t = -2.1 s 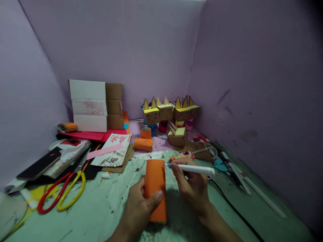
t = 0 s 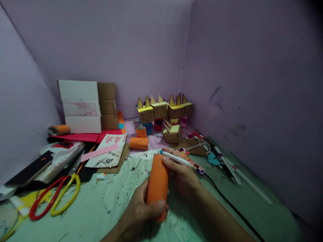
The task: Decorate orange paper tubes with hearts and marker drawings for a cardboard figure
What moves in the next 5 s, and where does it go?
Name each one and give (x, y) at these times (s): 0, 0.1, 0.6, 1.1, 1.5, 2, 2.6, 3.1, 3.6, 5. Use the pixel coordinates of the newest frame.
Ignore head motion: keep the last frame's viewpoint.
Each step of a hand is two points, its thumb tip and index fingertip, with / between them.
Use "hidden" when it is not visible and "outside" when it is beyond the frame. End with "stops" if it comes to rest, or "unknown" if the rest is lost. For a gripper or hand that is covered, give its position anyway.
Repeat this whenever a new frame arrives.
long orange paper tube: (158, 186) (157, 187) (148, 179) (149, 179) (149, 179) (148, 179) (148, 178) (159, 179) (144, 170) (146, 171)
white marker with blue tip: (175, 158) (174, 158) (179, 171) (175, 172) (171, 173) (171, 173) (181, 166) (175, 157) (177, 171) (172, 172)
left hand: (165, 200)/(163, 184) (167, 201)/(164, 189) (158, 187)/(155, 180) (157, 189)/(156, 183) (156, 190)/(155, 185) (158, 188)/(156, 183) (158, 187)/(156, 181) (166, 199)/(164, 190) (156, 184)/(153, 180) (157, 186)/(154, 181)
right hand: (161, 159)/(161, 151) (162, 158)/(162, 150) (164, 164)/(161, 169) (158, 166)/(158, 172) (155, 168)/(154, 171) (155, 170)/(156, 179) (164, 158)/(163, 156) (160, 157)/(161, 153) (166, 163)/(164, 172) (161, 167)/(162, 178)

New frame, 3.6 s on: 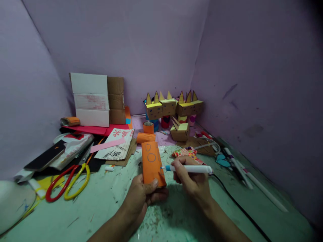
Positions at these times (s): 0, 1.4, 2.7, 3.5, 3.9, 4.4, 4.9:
long orange paper tube: (152, 165) (155, 166) (166, 177) (154, 189) stops
white marker with blue tip: (187, 169) (181, 169) (182, 161) (172, 168) (196, 163) (187, 166) (184, 166)
left hand: (165, 180)/(161, 175) (166, 182)/(162, 177) (159, 194)/(171, 184) (163, 189)/(162, 176) (163, 185)/(159, 185) (166, 186)/(160, 187) (163, 188)/(159, 188)
right hand: (177, 160)/(173, 168) (170, 163)/(171, 175) (174, 164)/(167, 162) (160, 176)/(161, 159) (193, 155)/(179, 156) (172, 162)/(169, 163) (169, 161)/(167, 163)

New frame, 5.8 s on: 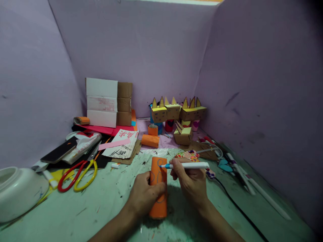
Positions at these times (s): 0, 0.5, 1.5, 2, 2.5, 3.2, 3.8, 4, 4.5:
long orange paper tube: (159, 187) (159, 187) (152, 179) (145, 173) (153, 180) (154, 184) stops
white marker with blue tip: (185, 165) (189, 162) (193, 157) (193, 160) (193, 162) (195, 156) (188, 165) (184, 165) (183, 167)
left hand: (164, 186)/(162, 185) (167, 184)/(162, 185) (159, 173)/(155, 172) (149, 167)/(149, 169) (160, 174)/(158, 176) (164, 180)/(159, 179) (165, 183)/(159, 179) stops
right hand: (173, 160)/(169, 167) (177, 155)/(174, 166) (180, 152)/(180, 148) unknown

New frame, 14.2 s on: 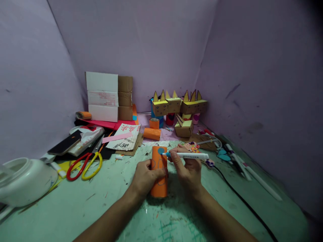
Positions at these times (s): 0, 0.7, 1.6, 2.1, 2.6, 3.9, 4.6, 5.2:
long orange paper tube: (159, 172) (160, 172) (159, 172) (159, 171) (161, 172) (164, 166) stops
white marker with blue tip: (185, 155) (184, 155) (187, 153) (193, 152) (176, 153) (193, 160) stops
left hand: (167, 171)/(163, 168) (167, 171)/(163, 169) (167, 171)/(162, 169) (168, 169)/(163, 168) (171, 170)/(165, 167) (175, 175)/(171, 166) stops
right hand: (172, 152)/(170, 154) (171, 153)/(168, 153) (173, 151)/(170, 151) (178, 146)/(175, 143) (165, 154)/(165, 147) (179, 154)/(176, 157) (177, 153)/(174, 157) (181, 152)/(177, 158)

